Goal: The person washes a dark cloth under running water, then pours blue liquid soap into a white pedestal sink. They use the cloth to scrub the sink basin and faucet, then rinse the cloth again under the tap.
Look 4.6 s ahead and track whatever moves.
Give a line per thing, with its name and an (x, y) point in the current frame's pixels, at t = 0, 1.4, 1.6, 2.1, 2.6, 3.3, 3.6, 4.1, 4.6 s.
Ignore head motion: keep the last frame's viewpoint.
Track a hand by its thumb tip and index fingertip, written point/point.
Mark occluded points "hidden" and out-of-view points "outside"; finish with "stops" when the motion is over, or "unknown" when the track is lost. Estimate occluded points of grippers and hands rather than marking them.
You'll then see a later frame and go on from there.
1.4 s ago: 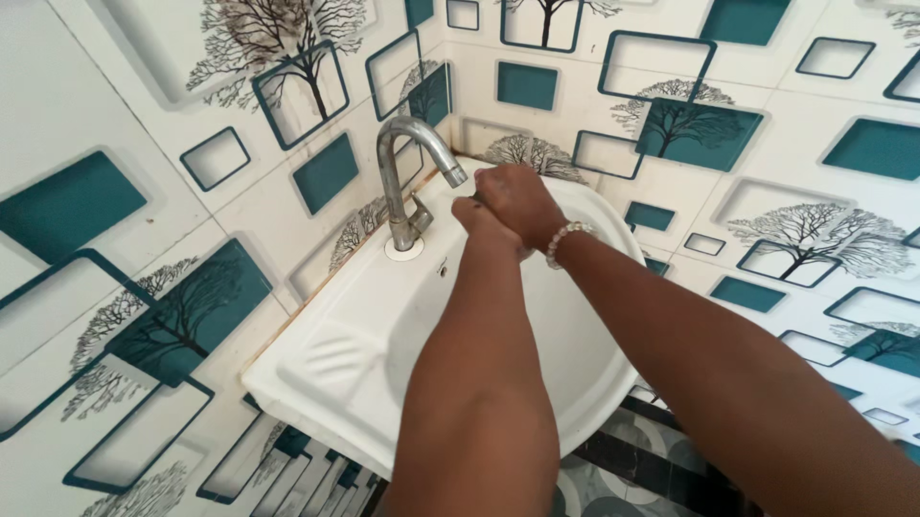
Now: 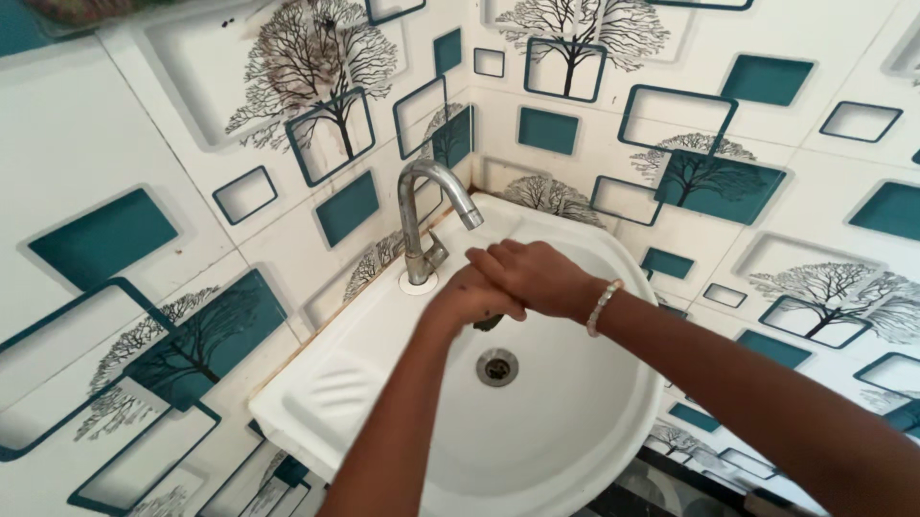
dark green cloth: (489, 317) (497, 310) (483, 305) (485, 301) (479, 296) (494, 295) (482, 291) (472, 304) (504, 304)
left hand: (528, 316)/(527, 295) (504, 334)/(490, 316) (507, 326)/(480, 299) (509, 305)/(499, 296) (484, 280)/(486, 276) (492, 268)/(484, 274) (460, 258)/(475, 262) (458, 268)/(502, 277) (497, 272)/(505, 285)
right hand: (503, 288)/(474, 252) (524, 291)/(507, 280) (492, 255)/(476, 243) (430, 240)/(426, 239) (482, 270)/(488, 277) (496, 249)/(474, 275) (486, 263)/(476, 265) (477, 286)/(469, 276) (503, 295)/(496, 281)

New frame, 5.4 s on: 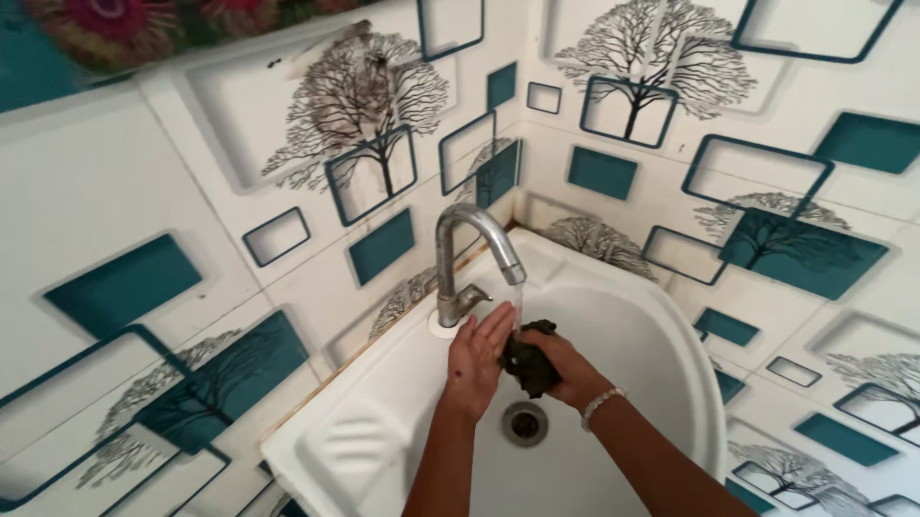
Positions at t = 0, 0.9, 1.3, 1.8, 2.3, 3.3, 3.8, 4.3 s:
dark green cloth: (530, 360) (513, 371) (528, 352) (528, 353) (510, 354) (512, 363) hidden hidden
left hand: (472, 318)/(507, 309) (492, 319)/(511, 313) (502, 320)/(521, 329) (474, 329)/(494, 325) (494, 330)/(509, 322) (473, 336)/(513, 335) (495, 356)/(542, 349) (503, 355)/(537, 338)
right hand: (522, 328)/(515, 334) (497, 346)/(500, 320) (551, 316)/(535, 346) (522, 324)/(515, 333) (503, 348)/(494, 311) (498, 310)/(485, 322) (513, 367)/(518, 373) (496, 359)/(512, 376)

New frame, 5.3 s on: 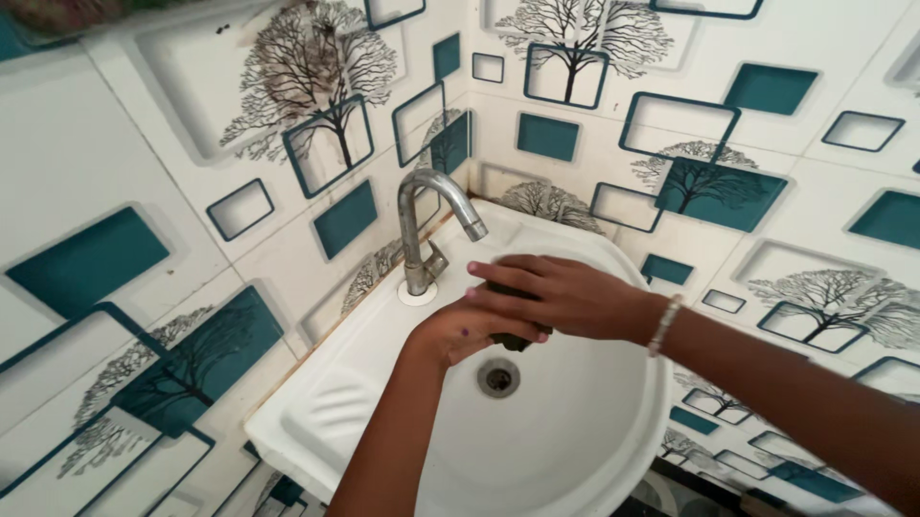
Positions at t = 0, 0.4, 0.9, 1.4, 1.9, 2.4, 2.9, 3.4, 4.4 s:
dark green cloth: (515, 316) (515, 332) (516, 349) (540, 306) (799, 395) outside outside outside outside
left hand: (536, 336)/(540, 321) (534, 347)/(513, 336) (481, 354)/(484, 351) (545, 325)/(520, 284) (864, 358)/(884, 385) outside outside outside outside
right hand: (529, 319)/(472, 294) (514, 307)/(514, 300) (518, 346)/(514, 343) (543, 330)/(541, 289) outside/(888, 396) outside outside outside outside

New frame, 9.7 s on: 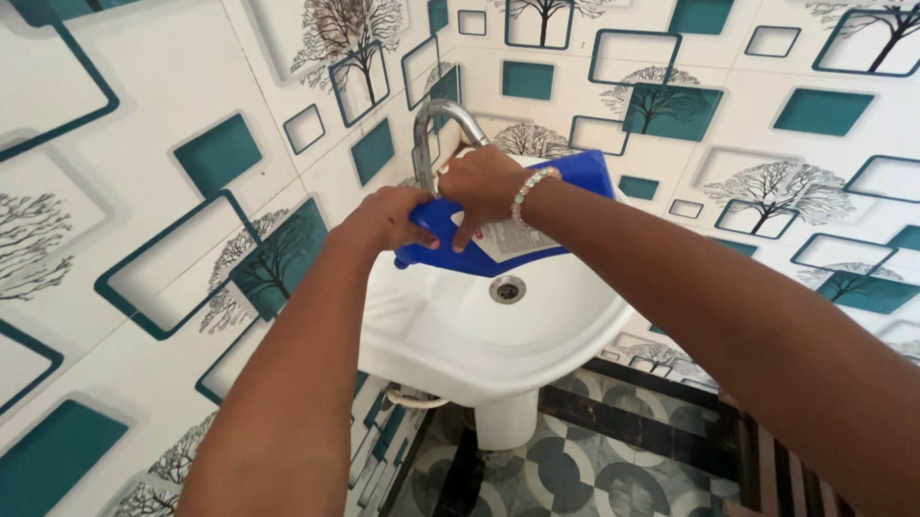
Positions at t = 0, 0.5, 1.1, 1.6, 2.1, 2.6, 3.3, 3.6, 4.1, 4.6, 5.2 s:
blue liquid cleaner bottle: (507, 220) (517, 212) (561, 213) (538, 224) (532, 208) (535, 215) (552, 235) (555, 243) (537, 235) (487, 213) (512, 186)
left hand: (433, 251)/(435, 214) (443, 252)/(439, 219) (478, 257)/(467, 225) (458, 266)/(454, 233) (446, 241)/(446, 207) (449, 247)/(448, 213) (467, 260)/(465, 228) (471, 269)/(472, 238) (461, 264)/(460, 228) (424, 248)/(419, 213) (445, 225)/(438, 193)
right hand: (464, 254)/(474, 206) (479, 250)/(484, 208) (514, 253)/(523, 209) (492, 264)/(501, 214) (481, 245)/(483, 202) (483, 249)/(489, 201) (497, 267)/(516, 220) (504, 276)/(523, 230) (505, 265)/(505, 228) (459, 244)/(448, 214) (476, 219)/(472, 195)

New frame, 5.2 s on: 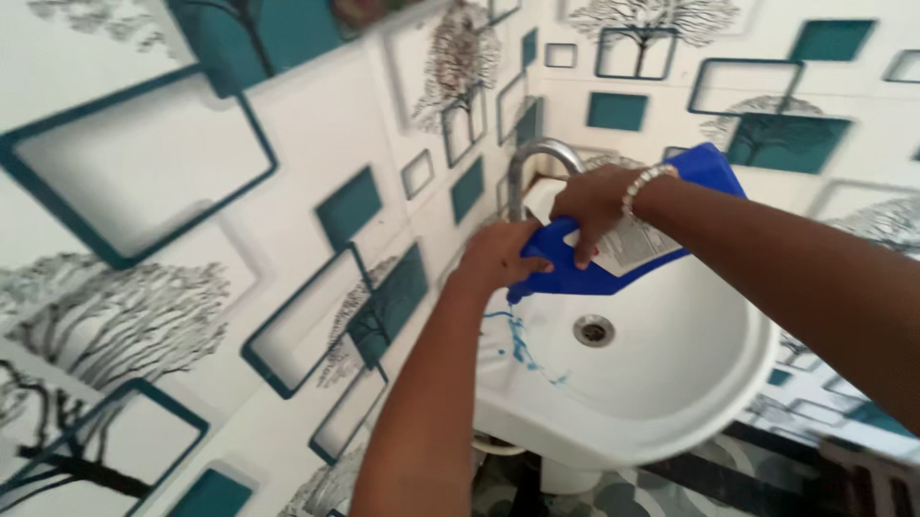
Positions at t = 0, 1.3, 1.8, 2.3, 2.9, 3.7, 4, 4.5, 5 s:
blue liquid cleaner bottle: (625, 233) (864, 315) (755, 274) (768, 235) (850, 164) (688, 140) (666, 147) (769, 137) (823, 199)
left hand: (547, 272)/(537, 237) (743, 349)/(721, 297) (663, 285)/(650, 246) (675, 253)/(668, 217) (697, 216)/(709, 181) (563, 138)/(581, 118) (540, 144)/(557, 123) (562, 145)/(583, 126) (630, 188)/(636, 163)
right hand: (587, 269)/(577, 241) (821, 354)/(795, 317) (728, 289)/(717, 274) (736, 256)/(725, 229) (788, 212)/(776, 181) (654, 161)/(649, 141) (631, 161)/(629, 134) (721, 175)/(706, 149) (784, 194)/(778, 184)

